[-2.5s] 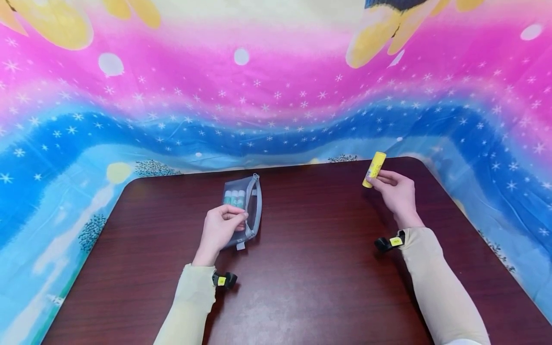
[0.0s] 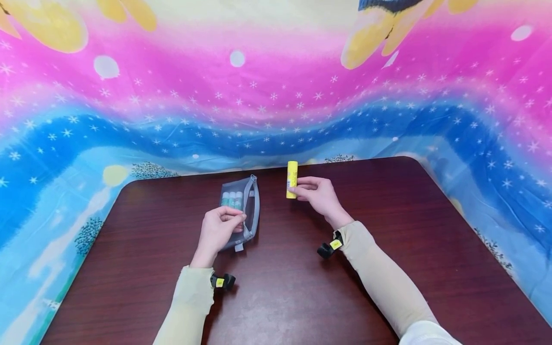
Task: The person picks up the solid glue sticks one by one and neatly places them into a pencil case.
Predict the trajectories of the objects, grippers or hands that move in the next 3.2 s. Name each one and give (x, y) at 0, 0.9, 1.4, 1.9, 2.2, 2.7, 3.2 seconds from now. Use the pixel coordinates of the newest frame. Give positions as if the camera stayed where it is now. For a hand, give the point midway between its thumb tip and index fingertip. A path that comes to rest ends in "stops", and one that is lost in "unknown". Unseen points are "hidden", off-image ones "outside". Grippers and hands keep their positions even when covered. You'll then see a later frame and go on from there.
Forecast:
yellow glue stick: (292, 180) (273, 190) (265, 196) (259, 201) (252, 207) (247, 208) (247, 208)
right hand: (295, 185) (276, 195) (268, 200) (262, 205) stops

